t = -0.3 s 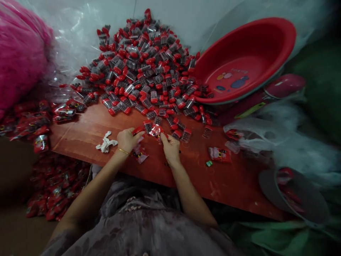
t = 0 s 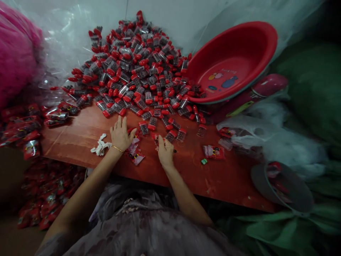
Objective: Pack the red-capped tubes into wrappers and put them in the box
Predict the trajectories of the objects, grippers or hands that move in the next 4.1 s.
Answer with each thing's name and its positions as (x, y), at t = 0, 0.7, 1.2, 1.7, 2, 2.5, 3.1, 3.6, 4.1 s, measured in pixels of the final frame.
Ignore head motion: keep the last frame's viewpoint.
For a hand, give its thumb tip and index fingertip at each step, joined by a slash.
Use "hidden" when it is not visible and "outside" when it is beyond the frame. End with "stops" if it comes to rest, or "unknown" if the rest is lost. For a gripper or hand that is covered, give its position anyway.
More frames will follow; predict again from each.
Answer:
red printed wrapper: (157, 140) (156, 136) (151, 140) (148, 143) (151, 148) (149, 146) (150, 141) (148, 140) (144, 140)
red-capped tube with dark contents: (171, 136) (171, 136) (172, 135) (168, 150) (165, 158) (163, 157) (163, 154) (160, 152) (155, 153)
red printed wrapper: (133, 138) (124, 144) stops
left hand: (136, 129)/(126, 117) (150, 136)/(148, 133) (151, 136)/(148, 140) (146, 137)/(144, 141) (150, 142)/(150, 144) (157, 152)/(154, 152) (157, 152)/(153, 160) (156, 148)/(158, 150) (157, 145)/(160, 147)
right hand: (159, 137)/(157, 146) (160, 138)/(156, 144) (165, 136)/(174, 136) (166, 153)/(166, 148) (164, 164)/(162, 160) (161, 161)/(160, 158) (159, 157)/(158, 153) (156, 155)/(155, 153) (155, 156)/(152, 156)

